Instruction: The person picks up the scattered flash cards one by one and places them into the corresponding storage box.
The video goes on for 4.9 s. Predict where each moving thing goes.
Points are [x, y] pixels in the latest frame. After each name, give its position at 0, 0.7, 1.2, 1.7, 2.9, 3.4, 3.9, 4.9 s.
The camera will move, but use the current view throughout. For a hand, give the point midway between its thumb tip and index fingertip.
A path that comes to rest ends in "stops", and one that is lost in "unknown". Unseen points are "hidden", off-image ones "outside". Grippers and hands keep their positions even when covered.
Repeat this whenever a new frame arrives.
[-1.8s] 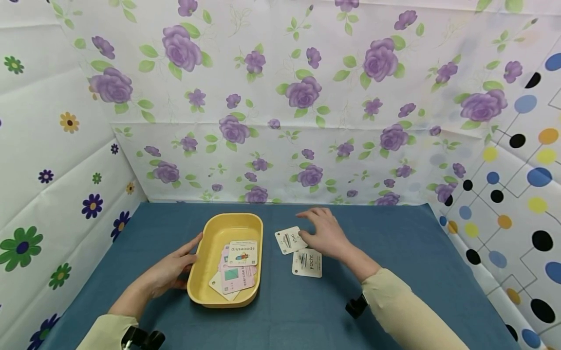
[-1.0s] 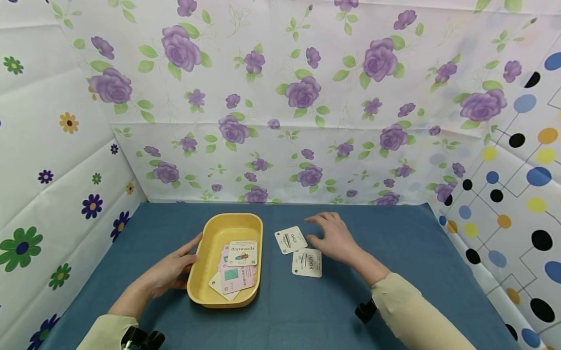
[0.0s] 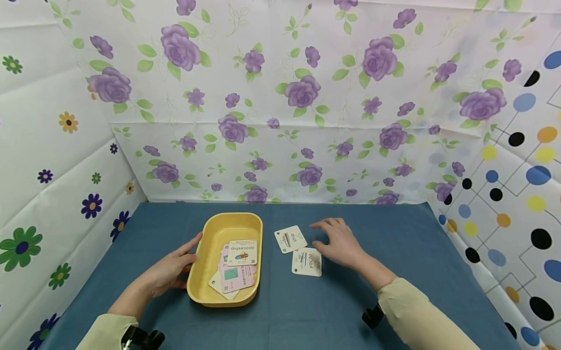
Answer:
right hand: [308, 233] [311, 237] [310, 247] [310, 254] [312, 258] stops

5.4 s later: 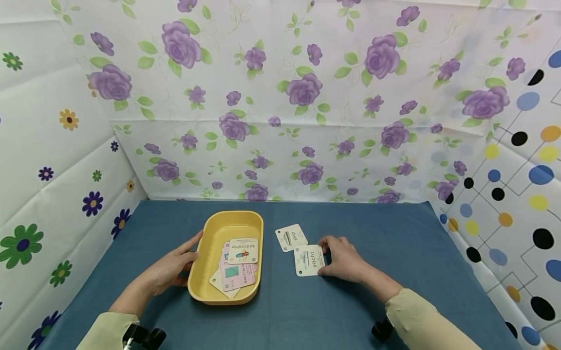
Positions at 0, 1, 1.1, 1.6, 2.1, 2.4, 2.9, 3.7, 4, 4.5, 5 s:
white yacht flash card: [309, 261] [310, 261] [310, 261] [312, 261] [314, 259] [316, 257] [317, 254] [319, 247] [319, 244] [317, 239] [313, 233]
right hand: [313, 256] [314, 249] [315, 248] [318, 247] [322, 247] [324, 245] [325, 242] [327, 236] [328, 233] [327, 228] [324, 224]

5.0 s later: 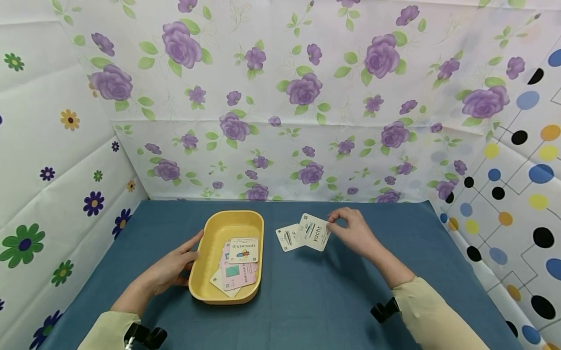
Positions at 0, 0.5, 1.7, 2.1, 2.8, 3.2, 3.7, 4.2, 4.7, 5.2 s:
white yacht flash card: [313, 232] [306, 229] [294, 224] [291, 221] [280, 216] [271, 217] [261, 219] [250, 221] [243, 225] [238, 236]
right hand: [324, 224] [317, 220] [306, 215] [304, 212] [293, 208] [284, 208] [273, 208] [262, 209] [256, 214] [249, 222]

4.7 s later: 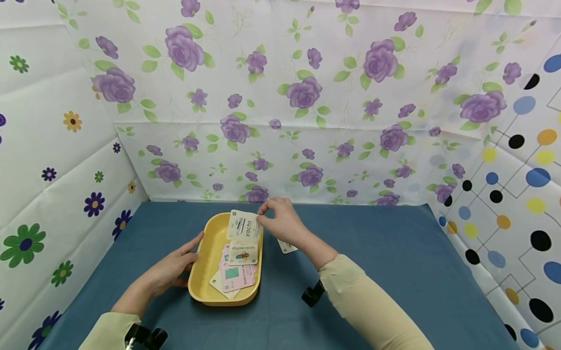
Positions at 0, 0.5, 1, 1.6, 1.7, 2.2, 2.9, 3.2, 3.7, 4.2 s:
white yacht flash card: [243, 227] [237, 238] [233, 243] [232, 256] [232, 257] [232, 258] [235, 269] stops
right hand: [255, 215] [249, 224] [243, 228] [239, 240] [238, 241] [238, 242] [237, 230] [240, 224] [248, 219] [262, 215]

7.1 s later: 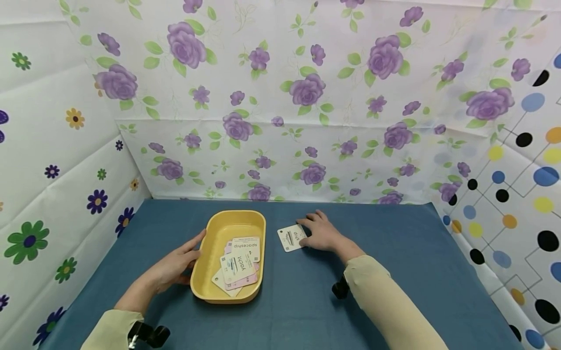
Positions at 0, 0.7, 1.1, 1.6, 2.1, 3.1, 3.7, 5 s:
right hand: [295, 229] [295, 232] [296, 232] [296, 230] [298, 226] [303, 221] [304, 221] [308, 220]

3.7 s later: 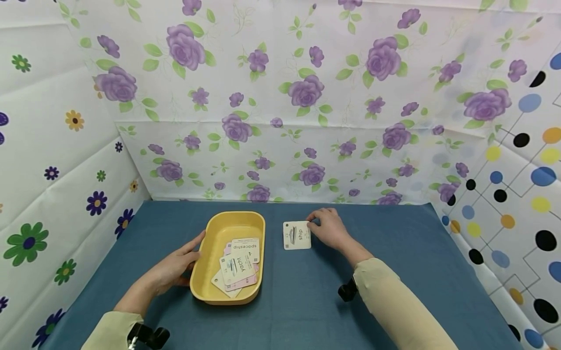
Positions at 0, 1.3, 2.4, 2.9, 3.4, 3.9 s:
white ship flash card: [297, 235] [300, 232] [303, 225] [302, 224] [300, 221] [298, 219]
right hand: [303, 222] [308, 221] [311, 216] [311, 214] stops

